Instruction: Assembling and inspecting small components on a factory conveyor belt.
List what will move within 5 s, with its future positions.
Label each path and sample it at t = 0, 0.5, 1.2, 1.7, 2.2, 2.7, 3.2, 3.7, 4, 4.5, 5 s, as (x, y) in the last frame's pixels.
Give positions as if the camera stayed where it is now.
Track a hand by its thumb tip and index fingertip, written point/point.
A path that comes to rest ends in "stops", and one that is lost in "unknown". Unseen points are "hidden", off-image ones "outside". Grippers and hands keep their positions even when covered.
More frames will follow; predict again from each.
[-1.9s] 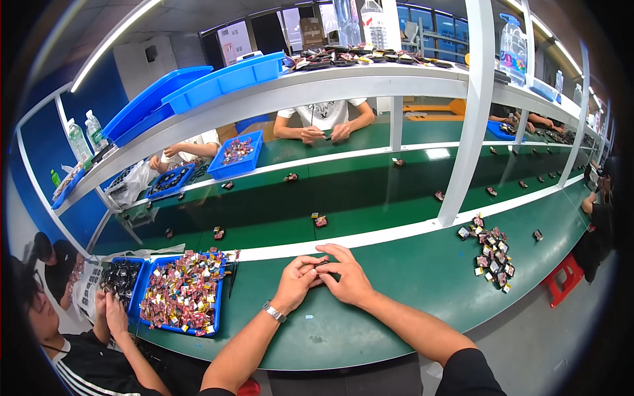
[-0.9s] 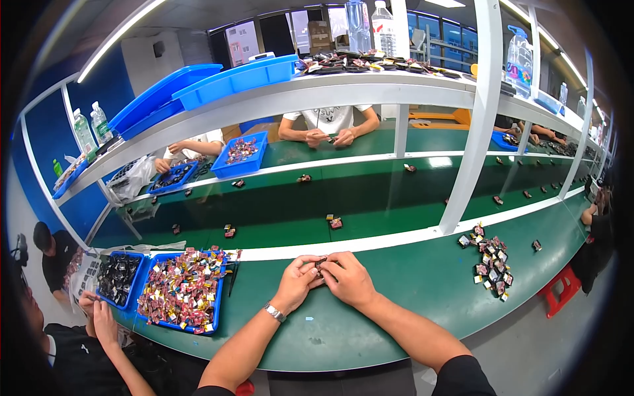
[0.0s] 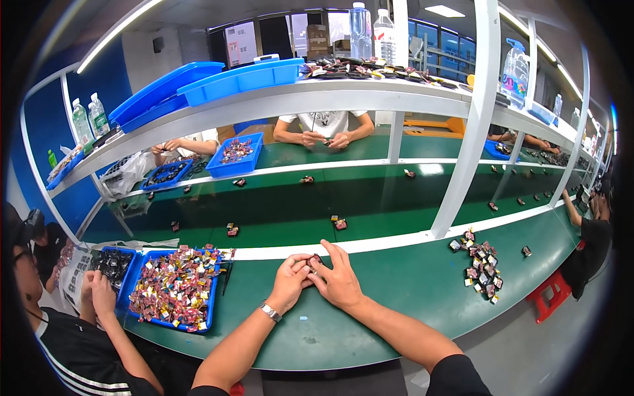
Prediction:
small black component with flex cables: (314, 262) (373, 216) (422, 210) stops
small black component with flex cables: (339, 223) (339, 223) (311, 275) (314, 270) (315, 272) (316, 269) (327, 266) (320, 262) (324, 259) (310, 265) (312, 265)
left hand: (308, 266)/(310, 258) (312, 262)/(315, 249) (308, 263)/(321, 262) (310, 268)/(317, 259) (313, 273)/(317, 261) (309, 269)/(315, 260) (319, 267)/(324, 258) (300, 264)/(299, 256) (315, 266)/(317, 258) stops
right hand: (315, 272)/(314, 262) (371, 217)/(375, 215) (326, 280)/(315, 257) (326, 278)/(320, 271) (320, 276)/(319, 273) (317, 275)/(315, 270) (326, 272)/(323, 266) (306, 272)/(303, 270) (323, 272)/(318, 263) (317, 272)/(313, 263) (318, 269)/(317, 265)

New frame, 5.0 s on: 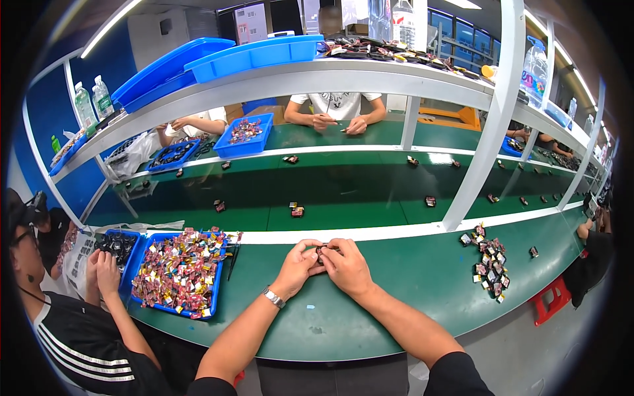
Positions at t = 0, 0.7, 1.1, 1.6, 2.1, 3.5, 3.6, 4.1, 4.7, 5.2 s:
small black component with flex cables: (321, 252) (324, 256) (358, 208) (383, 206) stops
small black component with flex cables: (296, 210) (296, 210) (296, 210) (305, 213) (319, 262) (324, 258) stops
left hand: (317, 254)/(321, 245) (318, 251)/(318, 246) (307, 243)/(308, 235) (301, 238)/(303, 238) (317, 252)/(328, 246) (316, 256)/(323, 249) stops
right hand: (326, 256)/(325, 252) (325, 252)/(326, 244) (363, 202)/(368, 200) (318, 219)/(330, 206) (336, 264)/(325, 249) (325, 263)/(325, 260) (325, 264)/(324, 261) (323, 262)/(322, 258) stops

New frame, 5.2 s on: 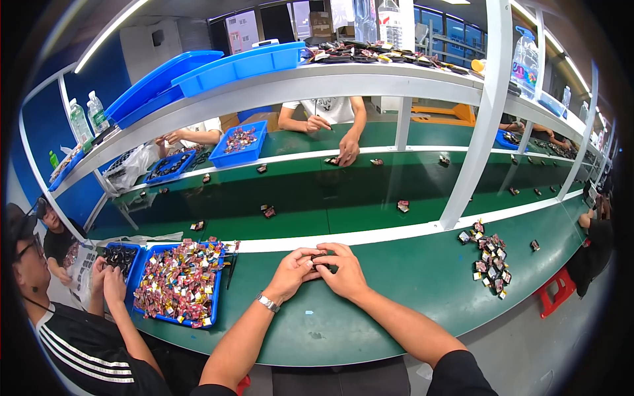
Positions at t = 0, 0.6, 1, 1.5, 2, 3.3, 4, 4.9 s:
small black component with flex cables: (314, 262) (318, 261) (316, 262) (315, 262) (320, 233) (361, 211) stops
small black component with flex cables: (268, 211) (268, 211) (268, 211) (268, 211) (268, 211) (307, 269) stops
left hand: (312, 261)/(319, 253) (310, 260)/(317, 253) (311, 259)/(317, 252) (315, 260)/(321, 251) (303, 248)/(306, 237) (315, 261)/(322, 251) (314, 260)/(320, 251) (317, 265)/(322, 255)
right hand: (320, 268)/(316, 261) (319, 268)/(315, 260) (321, 263)/(318, 256) (322, 262)/(321, 257) (332, 231)/(332, 222) (329, 268)/(320, 253) (327, 267)/(326, 262) (330, 270)/(326, 265)

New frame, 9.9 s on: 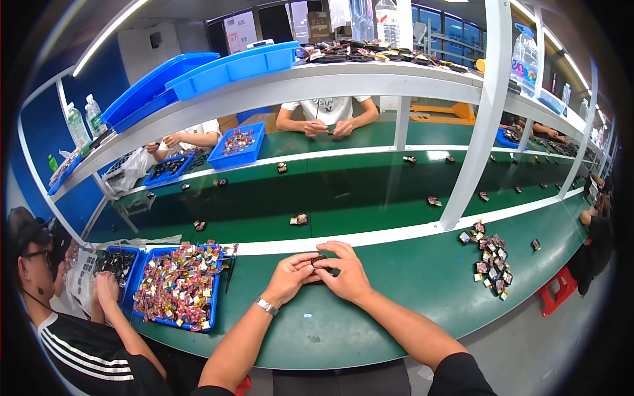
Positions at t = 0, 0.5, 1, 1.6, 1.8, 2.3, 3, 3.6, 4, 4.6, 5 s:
small black component with flex cables: (317, 262) (314, 262) (312, 263) (311, 263) (315, 268) (317, 266) (386, 213) stops
small black component with flex cables: (299, 219) (299, 219) (299, 219) (299, 219) (299, 219) (299, 219) (318, 220) (272, 286) (294, 275) (298, 273) (305, 277)
right hand: (320, 270)/(317, 263) (321, 265)/(320, 258) (321, 265)/(321, 257) (319, 262)/(318, 255) (320, 262)/(321, 253) (324, 258)/(325, 251) (332, 222)/(347, 209) (332, 277)/(320, 254) (323, 265)/(322, 253) (324, 267)/(324, 265) (326, 272)/(326, 269)

